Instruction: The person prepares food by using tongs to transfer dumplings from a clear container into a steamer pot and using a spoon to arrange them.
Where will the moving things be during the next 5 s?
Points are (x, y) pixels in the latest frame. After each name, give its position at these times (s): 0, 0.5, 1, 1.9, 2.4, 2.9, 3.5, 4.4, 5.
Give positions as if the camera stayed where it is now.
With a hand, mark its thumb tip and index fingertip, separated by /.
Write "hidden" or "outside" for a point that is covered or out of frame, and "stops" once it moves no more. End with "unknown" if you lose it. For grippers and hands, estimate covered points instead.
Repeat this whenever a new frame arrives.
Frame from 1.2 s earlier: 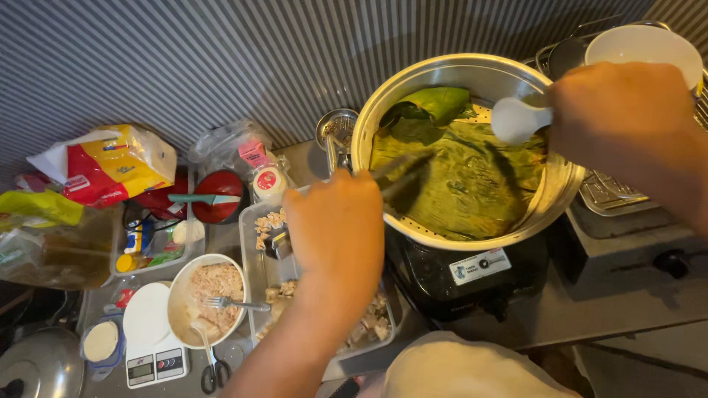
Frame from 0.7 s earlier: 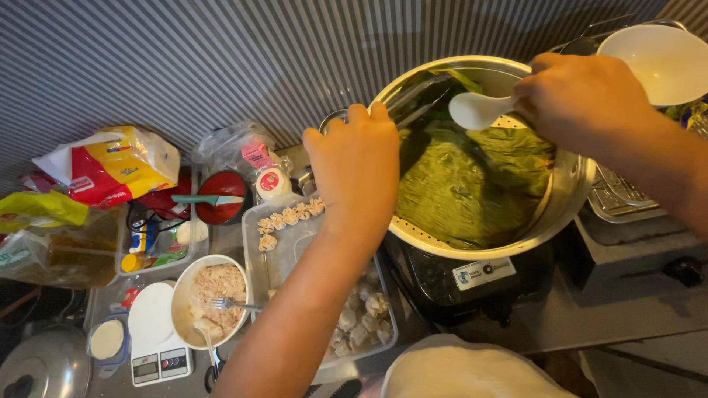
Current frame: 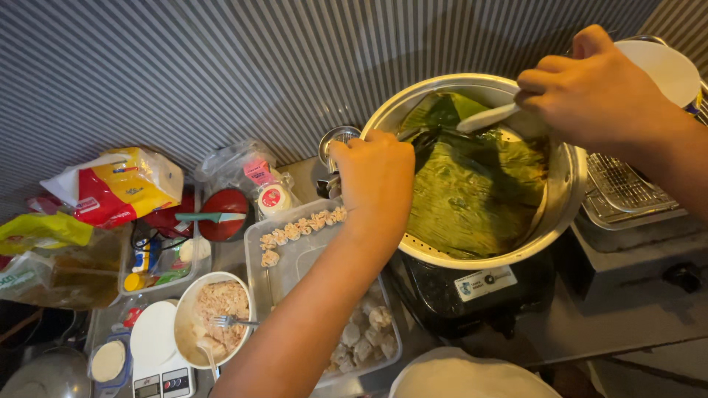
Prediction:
metal tongs: (407, 137) (407, 126) (335, 171) (377, 170) (369, 183) (375, 180) (337, 324) (324, 316) (293, 279)
white plastic spoon: (492, 116) (485, 121) (494, 111) (533, 153) (547, 151) (472, 233) (399, 314) (366, 288) (354, 272)
small dark green banana leaf piece: (442, 113) (439, 114) (441, 117) (457, 117) stops
left hand: (378, 164)/(385, 165) (377, 157)/(386, 161) (375, 162)/(385, 164) (342, 190)/(354, 192) (325, 210)/(345, 207) (350, 261)/(321, 206) (355, 375)/(320, 354) (335, 357)/(307, 342) (298, 343)/(288, 315)
right hand: (553, 109)/(544, 111) (540, 96)/(535, 110) (539, 111)/(541, 109) (584, 128)/(579, 136) (606, 137)/(598, 151) unknown

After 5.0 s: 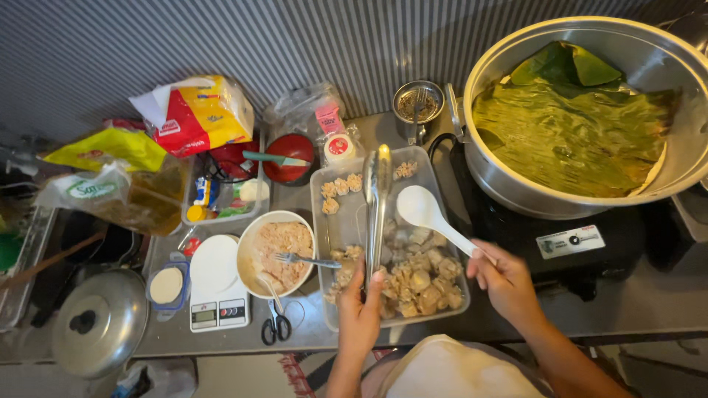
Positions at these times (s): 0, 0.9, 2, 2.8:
metal tongs: (376, 216) (401, 265) (386, 267) (372, 277)
white plastic spoon: (434, 219) (432, 254) stops
left hand: (378, 277)/(362, 253) (398, 305)/(370, 275) (383, 322)/(355, 280) (385, 339)/(372, 312)
right hand: (475, 255)/(466, 251) (446, 290)/(437, 290) (458, 292)/(460, 287) (439, 324)/(445, 307)

